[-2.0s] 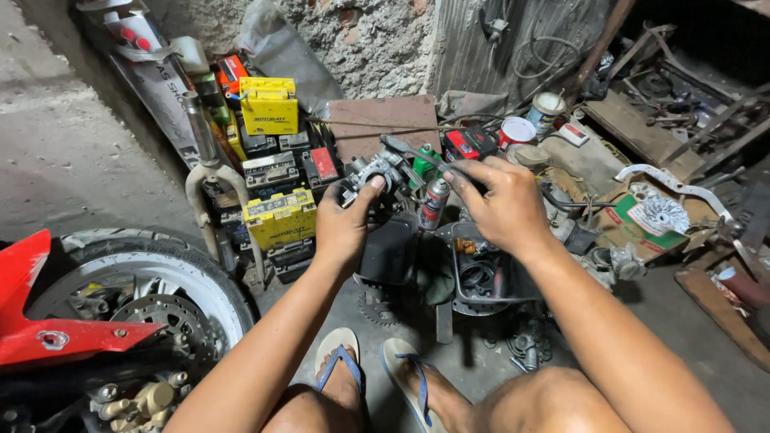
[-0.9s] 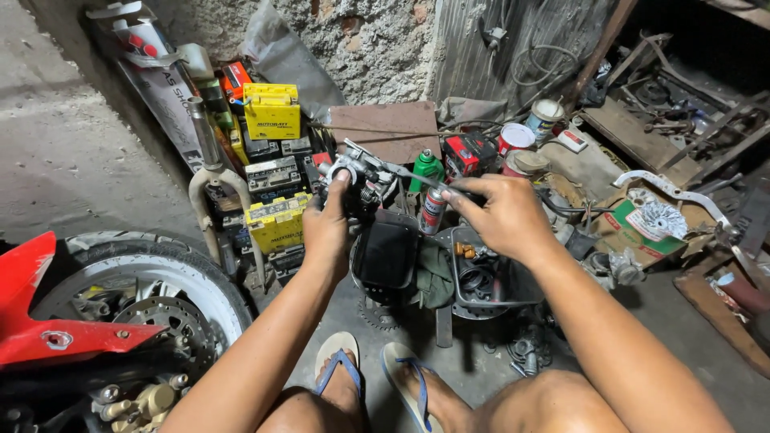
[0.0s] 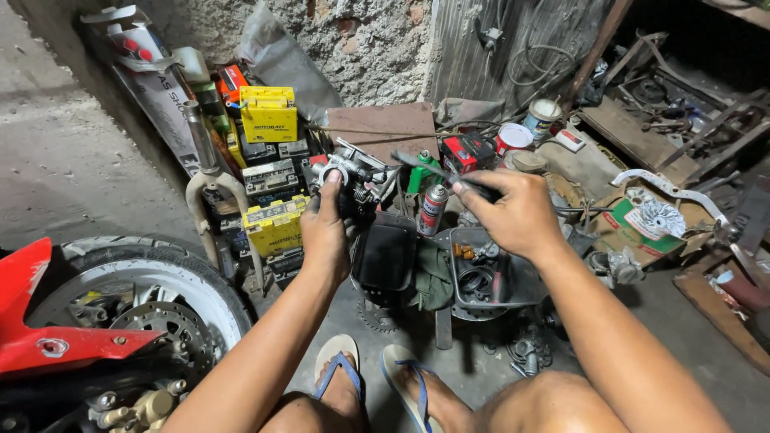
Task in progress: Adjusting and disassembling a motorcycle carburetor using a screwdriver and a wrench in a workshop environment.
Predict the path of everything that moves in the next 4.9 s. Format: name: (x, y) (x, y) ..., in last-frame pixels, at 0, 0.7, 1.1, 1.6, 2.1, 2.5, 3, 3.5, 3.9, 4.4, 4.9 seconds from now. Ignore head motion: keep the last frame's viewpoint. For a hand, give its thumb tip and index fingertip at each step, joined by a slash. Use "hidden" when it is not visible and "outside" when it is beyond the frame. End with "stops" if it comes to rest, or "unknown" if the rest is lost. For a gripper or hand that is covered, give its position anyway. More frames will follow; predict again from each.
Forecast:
silver metal carburetor: (355, 179) (369, 186) (373, 189) (370, 190) (361, 183) (361, 182) (356, 184) (372, 190) (353, 185) (348, 192) (351, 185)
black long-handled cleaning brush: (443, 174) (424, 187) (425, 186) (421, 185) (423, 185) (426, 178) (432, 181) (427, 173) (439, 189) (413, 197) (399, 195)
left hand: (340, 164)/(344, 183) (355, 182)/(341, 191) (352, 186)/(333, 194) (358, 182)/(334, 193) (340, 179)/(330, 192) (336, 184)/(330, 196) (342, 171)/(332, 187) (359, 183)/(352, 194) (335, 171)/(348, 190) (303, 167)/(352, 175) (311, 165)/(358, 170)
right hand: (463, 193)/(460, 182) (441, 201)/(432, 194) (443, 199)/(436, 192) (437, 198)/(429, 190) (443, 198)/(437, 189) (445, 193)/(439, 183) (451, 194)/(446, 186) (445, 190)/(440, 182) (459, 205)/(456, 194) (435, 212)/(432, 203) (414, 209)/(410, 201)

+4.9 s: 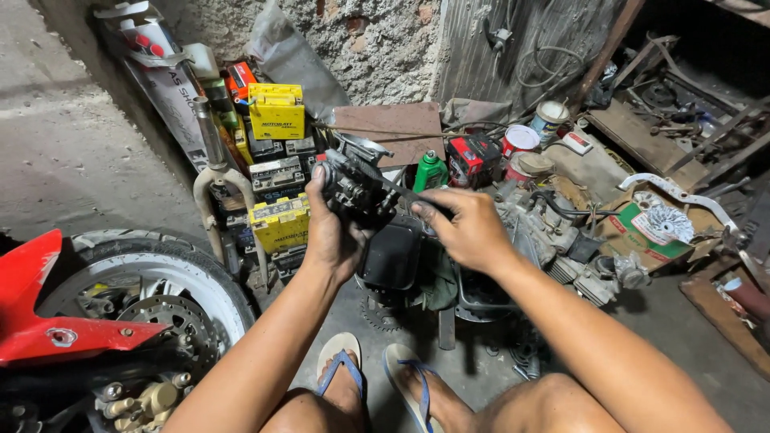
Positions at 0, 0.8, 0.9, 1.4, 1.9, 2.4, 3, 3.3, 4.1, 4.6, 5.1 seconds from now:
silver metal carburetor: (357, 183) (355, 182) (350, 182) (382, 190) (380, 185) (373, 180) (373, 183) (368, 179) (379, 187) (374, 184) (369, 184)
black long-handled cleaning brush: (405, 194) (422, 189) (430, 187) (445, 179) (443, 170) (438, 177) (433, 186) (431, 194) stops
left hand: (318, 162)/(365, 167) (312, 156)/(362, 165) (309, 152)/(359, 158) (356, 182)/(353, 188) (357, 177)/(335, 192) (360, 177)/(339, 188) (359, 185)/(340, 193) (341, 181)/(328, 190) (363, 184)/(347, 193) (357, 179)/(342, 186) (349, 180)/(331, 191)
right hand: (420, 208)/(416, 200) (447, 199)/(441, 193) (448, 196)/(444, 193) (453, 187)/(462, 197) (461, 188)/(461, 192) (456, 195)/(448, 204) (451, 201)/(442, 204) (451, 209)/(444, 205) (441, 208)/(434, 206) (442, 205)/(436, 201) (438, 208)/(431, 205)

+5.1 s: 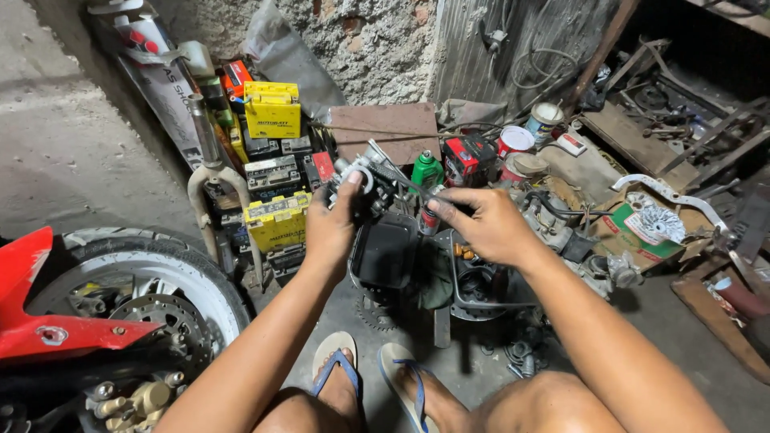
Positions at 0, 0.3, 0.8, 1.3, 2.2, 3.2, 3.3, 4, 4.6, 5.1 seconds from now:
black long-handled cleaning brush: (423, 192) (427, 181) (425, 186) (422, 190) (426, 200) (429, 199) (432, 189) (435, 182) (433, 180) (429, 189)
left hand: (347, 176)/(329, 188) (353, 175)/(335, 186) (345, 174)/(327, 187) (346, 171)/(328, 188) (344, 165)/(348, 180) (345, 174)/(350, 190) (345, 177)/(350, 193) (345, 173)/(348, 188) (339, 172)/(341, 186) (336, 169)/(338, 183)
right hand: (435, 205)/(429, 202) (442, 195)/(434, 193) (439, 200)/(434, 197) (437, 202)/(431, 198) (439, 211)/(436, 209) (446, 208)/(444, 205) (447, 200)/(444, 198) (446, 194)/(445, 191) (447, 191)/(446, 188) (442, 198)/(445, 197)

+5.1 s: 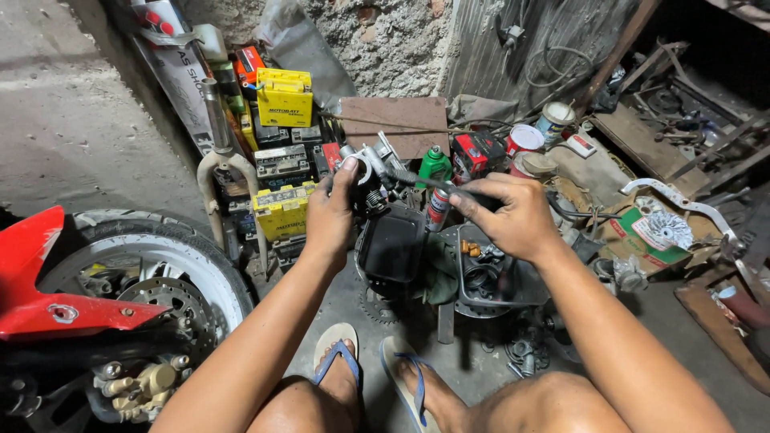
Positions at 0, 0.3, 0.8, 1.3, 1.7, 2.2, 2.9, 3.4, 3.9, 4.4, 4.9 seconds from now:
silver metal carburetor: (373, 174) (375, 175) (375, 175) (370, 176) (370, 174) (371, 172) (367, 165) (361, 165) (362, 165) (368, 166) (369, 167)
black long-handled cleaning brush: (440, 185) (449, 177) (449, 171) (439, 178) (450, 172) (452, 174) (459, 174) (450, 178) (449, 172) (449, 169) (457, 162)
left hand: (347, 162)/(347, 176) (348, 167)/(348, 182) (345, 163)/(349, 177) (350, 159)/(354, 175) (348, 157)/(354, 174) (351, 156)/(352, 171) (338, 151)/(342, 164) (330, 148)/(339, 164) (333, 152)/(334, 168) (341, 152)/(341, 168) (344, 155)/(338, 171)
right hand: (453, 195)/(456, 194) (461, 188)/(466, 187) (464, 184)/(467, 185) (455, 190)/(459, 191) (462, 183)/(466, 186) (467, 186)/(471, 189) (474, 185)/(474, 188) (463, 187)/(466, 191) (466, 185)/(468, 189) (467, 185)/(470, 187) (473, 178)/(475, 179)

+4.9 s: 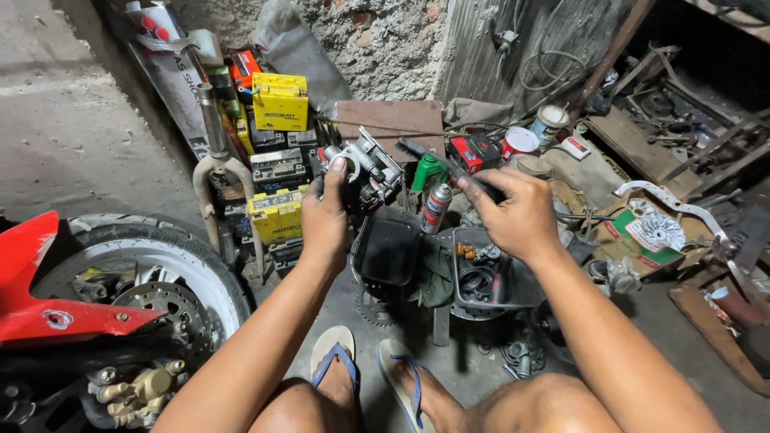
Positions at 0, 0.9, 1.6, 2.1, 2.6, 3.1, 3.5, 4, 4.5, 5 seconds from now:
black long-handled cleaning brush: (450, 167) (440, 187) (436, 180) (436, 182) (436, 181) (441, 173) (438, 177) (438, 178) (432, 183) (435, 189)
left hand: (339, 160)/(334, 175) (338, 162)/(329, 178) (325, 168)/(325, 182) (322, 168)/(321, 183) (332, 163)/(330, 178) (336, 162)/(332, 177) (333, 163)/(332, 178) (322, 168)/(322, 182) (340, 163)/(333, 179) (329, 157)/(327, 172)
right hand: (466, 183)/(468, 184) (452, 197)/(457, 196) (451, 194)/(457, 193) (449, 194)/(453, 193) (451, 193)/(456, 194) (453, 187)/(457, 189) (451, 191)/(458, 191) (451, 192)/(457, 190) (446, 198)/(449, 196) (450, 202)/(456, 198)

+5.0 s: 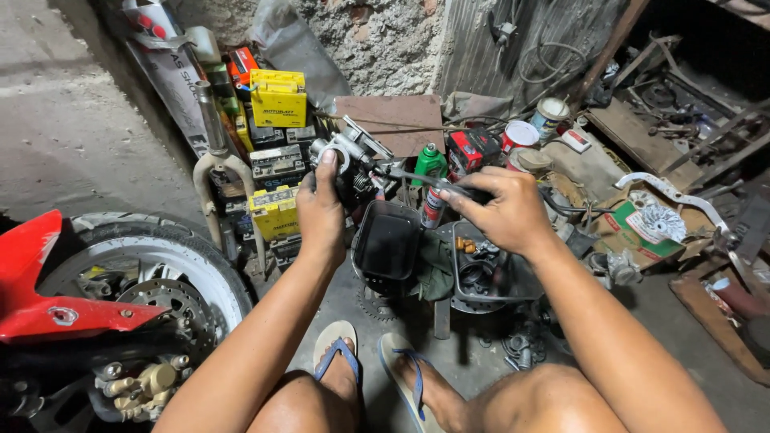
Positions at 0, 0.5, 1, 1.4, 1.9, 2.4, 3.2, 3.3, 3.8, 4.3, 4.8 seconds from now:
left hand: (327, 151)/(325, 167) (329, 162)/(324, 175) (327, 161)/(327, 174) (328, 162)/(325, 174) (326, 161)/(325, 173) (322, 162)/(323, 173) (326, 162)/(321, 175) (325, 160)/(323, 173) (321, 147)/(305, 169) (321, 152)/(322, 170) (344, 163)/(322, 174)

